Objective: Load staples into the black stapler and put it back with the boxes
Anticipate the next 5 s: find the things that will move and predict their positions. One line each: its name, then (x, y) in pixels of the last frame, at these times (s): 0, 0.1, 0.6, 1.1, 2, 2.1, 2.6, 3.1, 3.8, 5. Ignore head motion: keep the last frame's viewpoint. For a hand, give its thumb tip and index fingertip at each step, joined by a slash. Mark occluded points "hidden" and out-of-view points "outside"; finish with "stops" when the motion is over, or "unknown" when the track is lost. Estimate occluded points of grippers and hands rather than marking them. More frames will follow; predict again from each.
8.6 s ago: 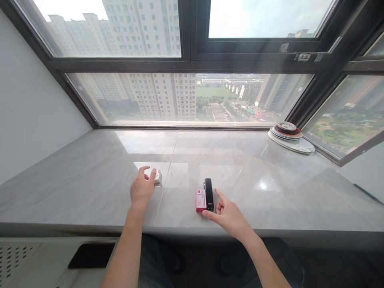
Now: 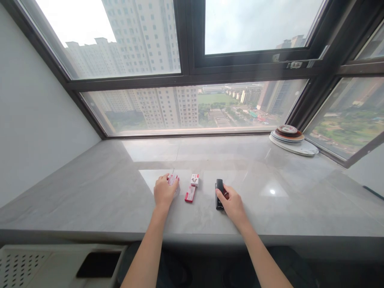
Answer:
black stapler: (220, 194) (219, 194) (218, 195) (212, 192) (214, 191) stops
pink staple box: (171, 181) (167, 183) (161, 198) stops
pink staple box: (190, 194) (190, 194) (190, 193) (206, 208) (205, 207) (205, 206) (207, 206) (201, 208) (201, 206) (205, 205)
left hand: (175, 179)/(169, 175) (172, 183)/(166, 178) (191, 192)/(191, 187) (208, 214)/(206, 200) (200, 213)/(200, 200) (199, 213)/(200, 203) (199, 213)/(199, 206) (200, 213)/(199, 201) (197, 212)/(198, 203) (198, 204)/(197, 211)
right hand: (219, 190)/(218, 189) (219, 190)/(218, 189) (217, 191)/(218, 188) (214, 194)/(209, 188) (241, 184)/(237, 185) (239, 188)/(237, 191) (215, 201)/(218, 209) (201, 190)/(199, 194) (204, 207)/(203, 209) (214, 201)/(217, 210)

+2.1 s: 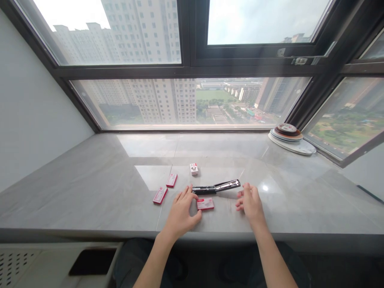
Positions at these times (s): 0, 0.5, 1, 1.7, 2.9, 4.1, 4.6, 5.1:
black stapler: (216, 189) (216, 189) (216, 189) (216, 189) (216, 189) (203, 186) stops
pink staple box: (205, 204) (207, 204) (201, 206) (201, 204) (206, 203) (208, 204) (184, 204) (176, 196)
left hand: (199, 211)/(200, 202) (199, 212)/(199, 204) (200, 212)/(200, 199) (197, 211)/(198, 202) (198, 202)/(197, 210) (200, 202)/(203, 194) (186, 204)/(184, 203) (179, 194)/(176, 181)
right hand: (241, 187)/(237, 189) (216, 199)/(218, 207) (201, 187)/(199, 192) (205, 205)/(203, 208) (215, 199)/(218, 208) (201, 188)/(203, 183) stops

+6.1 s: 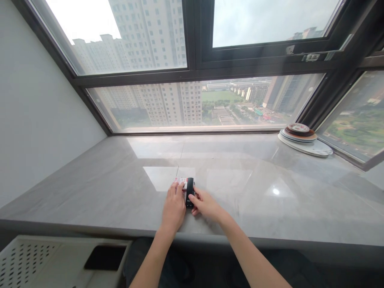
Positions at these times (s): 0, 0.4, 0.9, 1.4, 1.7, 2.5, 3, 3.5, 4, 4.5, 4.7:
black stapler: (190, 192) (165, 186) stops
small white patterned box: (183, 183) (160, 178) stops
pink staple box: (177, 182) (171, 181) (163, 179) (157, 178) stops
left hand: (183, 195)/(186, 184) (159, 187)/(164, 179) (160, 187)/(165, 178) (164, 190)/(169, 183) (212, 205)/(209, 189) (212, 204)/(210, 189) (212, 205)/(210, 190) (211, 205)/(210, 190) (211, 205)/(210, 190) (214, 217)/(217, 196) (214, 222)/(220, 204)
right hand: (189, 196)/(187, 189) (166, 190)/(165, 189) (166, 190)/(166, 184) (205, 195)/(203, 184) (219, 204)/(217, 188) unknown

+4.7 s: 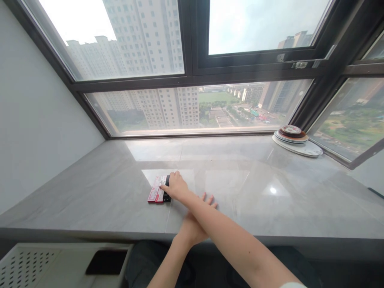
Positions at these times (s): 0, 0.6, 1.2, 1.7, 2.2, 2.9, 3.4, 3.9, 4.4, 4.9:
black stapler: (168, 188) (207, 188) (216, 185) stops
pink staple box: (160, 195) (160, 195) (160, 195) (181, 204) (212, 205) (211, 203) (218, 203) (214, 206) stops
left hand: (214, 222)/(219, 205) (209, 207)/(211, 194) (204, 202)/(200, 189) (179, 208)/(181, 203) (211, 211)/(212, 196) (208, 210)/(210, 195) (209, 209)/(209, 194) (201, 200)/(203, 199) (205, 195)/(202, 189) (206, 193)/(202, 188)
right hand: (163, 186)/(170, 176) (205, 189)/(204, 184) (244, 184)/(239, 183) (223, 208)/(221, 207) (218, 202)/(223, 210) (215, 202)/(215, 204) (229, 202)/(226, 198) (215, 209)/(213, 202) (209, 189)/(207, 189) (210, 189)/(209, 188)

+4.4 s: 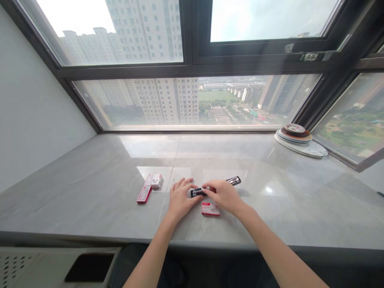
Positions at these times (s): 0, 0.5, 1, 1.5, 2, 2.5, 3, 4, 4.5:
black stapler: (214, 188) (214, 187) (216, 187) (204, 187) (217, 188) (218, 197) (210, 198) stops
pink staple box: (144, 194) (144, 194) (144, 194) (144, 194) (144, 194) (144, 194) (144, 194) (177, 206) (203, 203)
pink staple box: (211, 209) (211, 209) (211, 209) (211, 209) (211, 209) (194, 206) (200, 204) (200, 213) (200, 213)
left hand: (201, 197)/(199, 190) (202, 195)/(198, 189) (201, 196)/(199, 190) (202, 197)/(200, 189) (193, 201)/(208, 195) (191, 216)/(198, 195) (200, 216)/(204, 194) (181, 214)/(180, 197) (207, 215)/(206, 193)
right hand: (206, 191)/(203, 190) (206, 190)/(206, 190) (231, 186)/(230, 187) (203, 191)/(206, 187) (215, 187)/(220, 186) (218, 196)/(217, 191) (210, 197)/(210, 191) stops

